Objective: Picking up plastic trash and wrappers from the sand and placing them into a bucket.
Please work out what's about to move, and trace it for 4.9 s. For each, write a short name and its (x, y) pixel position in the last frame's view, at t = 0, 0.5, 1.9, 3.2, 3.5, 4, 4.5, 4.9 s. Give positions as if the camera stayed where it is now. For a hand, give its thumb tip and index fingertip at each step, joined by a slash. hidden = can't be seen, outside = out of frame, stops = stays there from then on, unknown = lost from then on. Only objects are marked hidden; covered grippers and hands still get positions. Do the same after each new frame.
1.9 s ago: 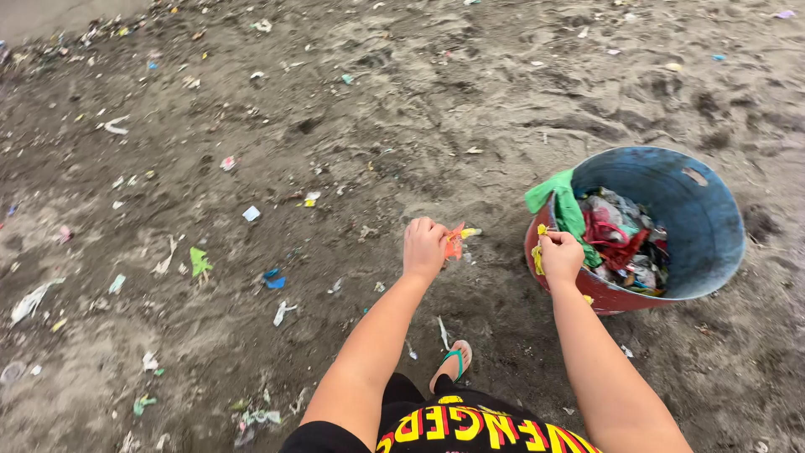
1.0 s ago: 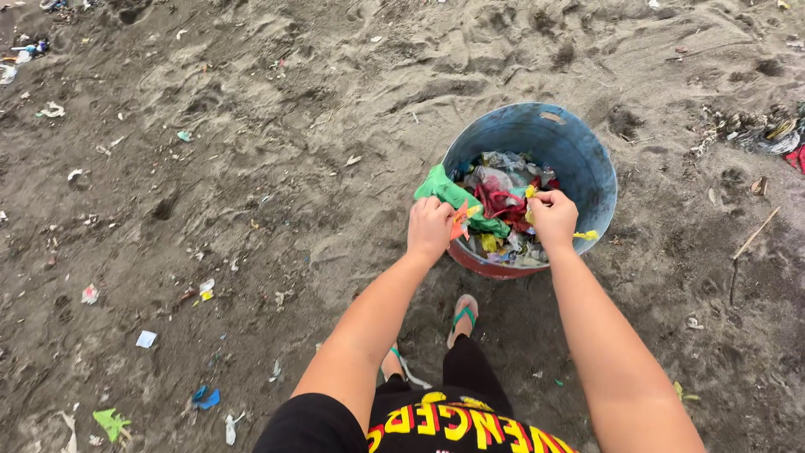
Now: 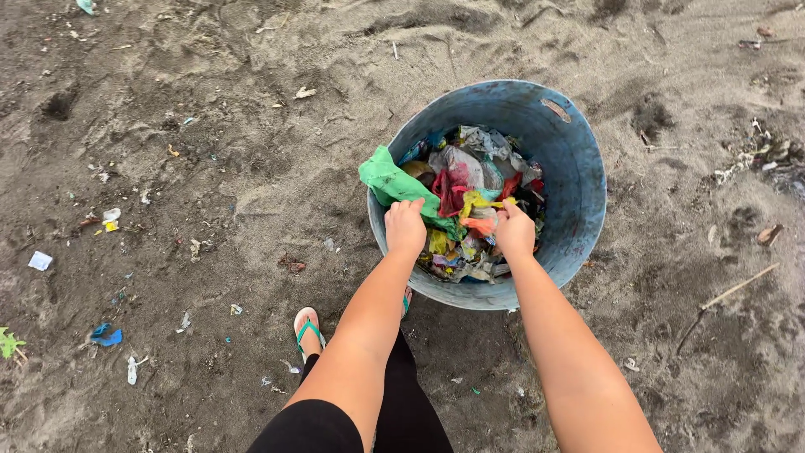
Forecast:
long yellow wrapper: (478, 201) (457, 212) stops
green and white wrapper: outside outside outside outside (184, 447) outside outside outside
left hand: (415, 214)/(421, 200) (336, 235)/(338, 228) outside outside outside outside outside outside
right hand: (499, 214)/(503, 203) (447, 210)/(455, 211) outside outside (193, 442)/(195, 433) outside outside outside

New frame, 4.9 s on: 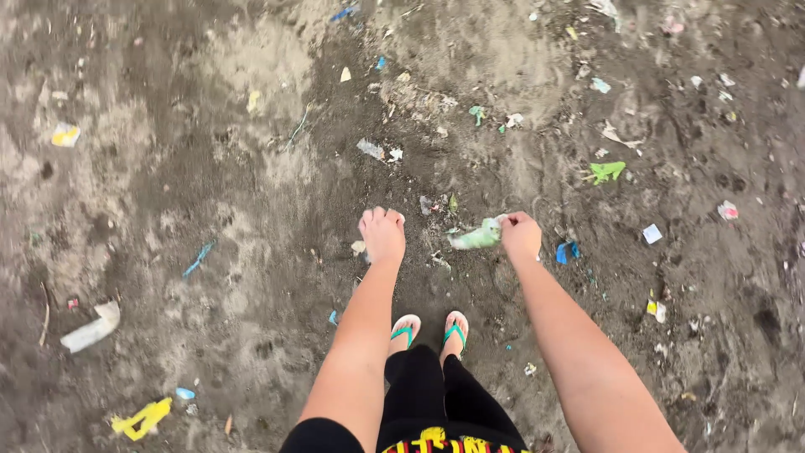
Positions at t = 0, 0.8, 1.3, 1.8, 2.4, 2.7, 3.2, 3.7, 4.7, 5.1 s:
crumpled white plastic scrap: (360, 248) (603, 399) outside outside outside outside hidden hidden hidden hidden
green and white wrapper: (478, 235) outside outside outside outside hidden hidden hidden hidden hidden
left hand: (398, 224)/(398, 224) (670, 388)/(661, 381) outside outside outside outside outside outside (774, 291)/(775, 287) (755, 239)/(755, 237)
right hand: (503, 219)/(507, 218) outside outside outside outside outside outside outside outside outside

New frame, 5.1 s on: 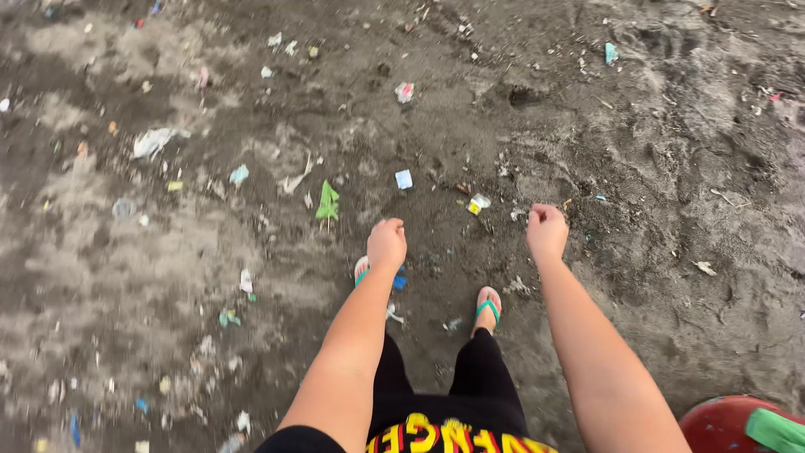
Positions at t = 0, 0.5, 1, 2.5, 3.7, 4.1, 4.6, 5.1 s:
pale blue square sachet: (404, 179) (404, 179) (405, 185) (415, 179) (616, 322) outside outside outside
yellow and clear sachet: (478, 204) (478, 204) (480, 213) (477, 209) outside outside outside outside
left hand: (400, 233)/(400, 227) (398, 186)/(396, 182) (398, 186)/(397, 184) (406, 180)/(404, 180) (599, 317)/(593, 312) outside outside outside
right hand: (532, 215)/(535, 212) (480, 213)/(483, 214) (480, 215)/(482, 217) (476, 213)/(479, 213) outside outside outside outside

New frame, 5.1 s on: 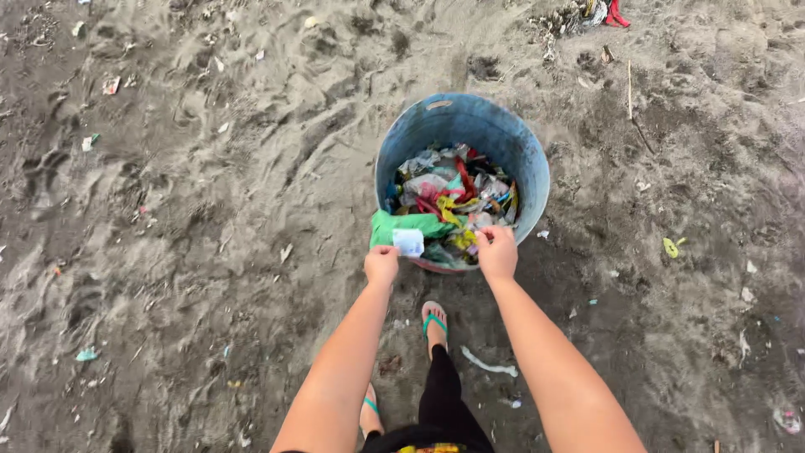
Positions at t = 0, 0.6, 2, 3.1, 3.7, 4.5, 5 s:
pale blue square sachet: (407, 242) (412, 215) hidden hidden hidden hidden hidden
yellow and clear sachet: (475, 230) (478, 186) hidden hidden hidden hidden hidden
left hand: (398, 253)/(395, 255) (405, 225)/(405, 229) (314, 301)/(325, 303) outside outside outside outside
right hand: (480, 232)/(486, 233) (480, 188)/(484, 189) (428, 224)/(419, 198) outside outside outside outside

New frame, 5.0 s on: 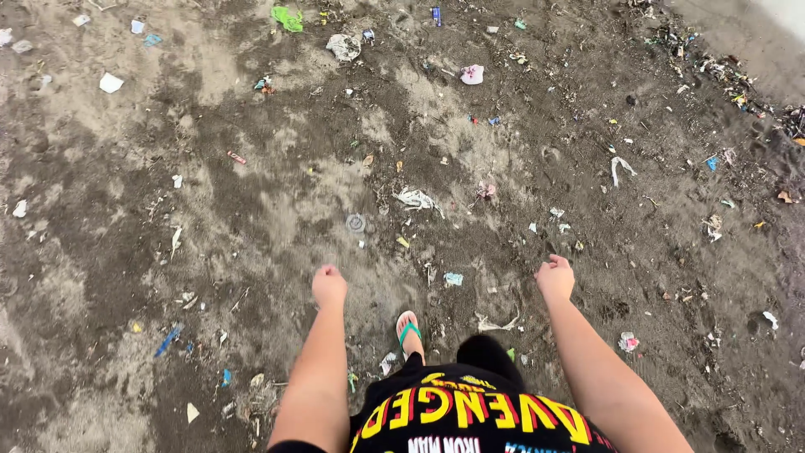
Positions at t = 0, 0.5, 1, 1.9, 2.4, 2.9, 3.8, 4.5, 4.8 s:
pink-stained plastic bag: (472, 74) (472, 74) (472, 74) (472, 74) (472, 74) (471, 85) outside (484, 16) (484, 20)
long dark blue wrapper: (436, 15) (436, 15) (436, 15) (436, 15) (436, 15) (436, 15) (436, 15) (438, 30) (437, 32)
left hand: (332, 271)/(334, 270) (380, 141)/(377, 141) (392, 74)/(393, 77) (445, 2)/(444, 5) (450, 27)/(449, 28) (433, 41)/(432, 43) (439, 0)/(437, 2) (440, 26)/(442, 25) (435, 26)/(434, 26)
right hand: (542, 262)/(548, 254) (534, 141)/(539, 137) (517, 39)/(517, 39) (513, 20)/(515, 26) (487, 68)/(488, 73) (481, 88)/(482, 90) outside/(500, 3) (491, 19)/(492, 22) (489, 23)/(491, 26)

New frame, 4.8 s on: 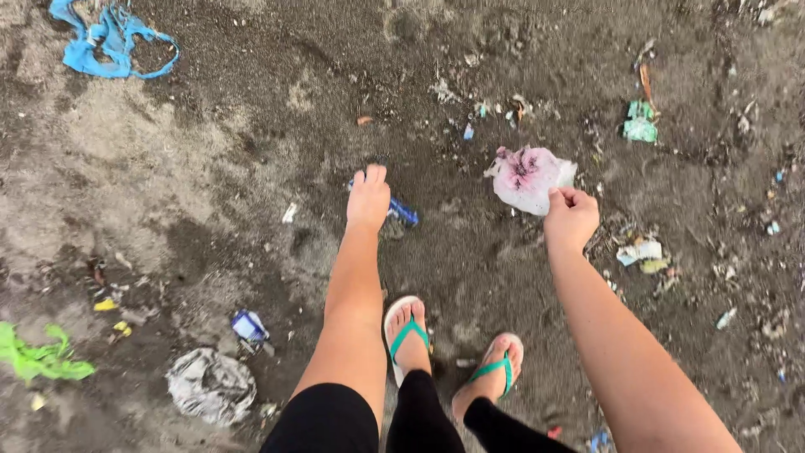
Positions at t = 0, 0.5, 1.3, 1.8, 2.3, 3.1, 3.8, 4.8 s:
pink-stained plastic bag: (531, 179) (662, 268) hidden outside outside outside outside outside
long dark blue wrapper: (392, 205) (432, 198) (632, 411) outside outside outside outside outside
left hand: (382, 194)/(378, 191) (403, 227)/(389, 215) (675, 397)/(638, 381) outside outside outside outside outside
right hand: (553, 193)/(558, 198) (688, 280)/(685, 290) unknown

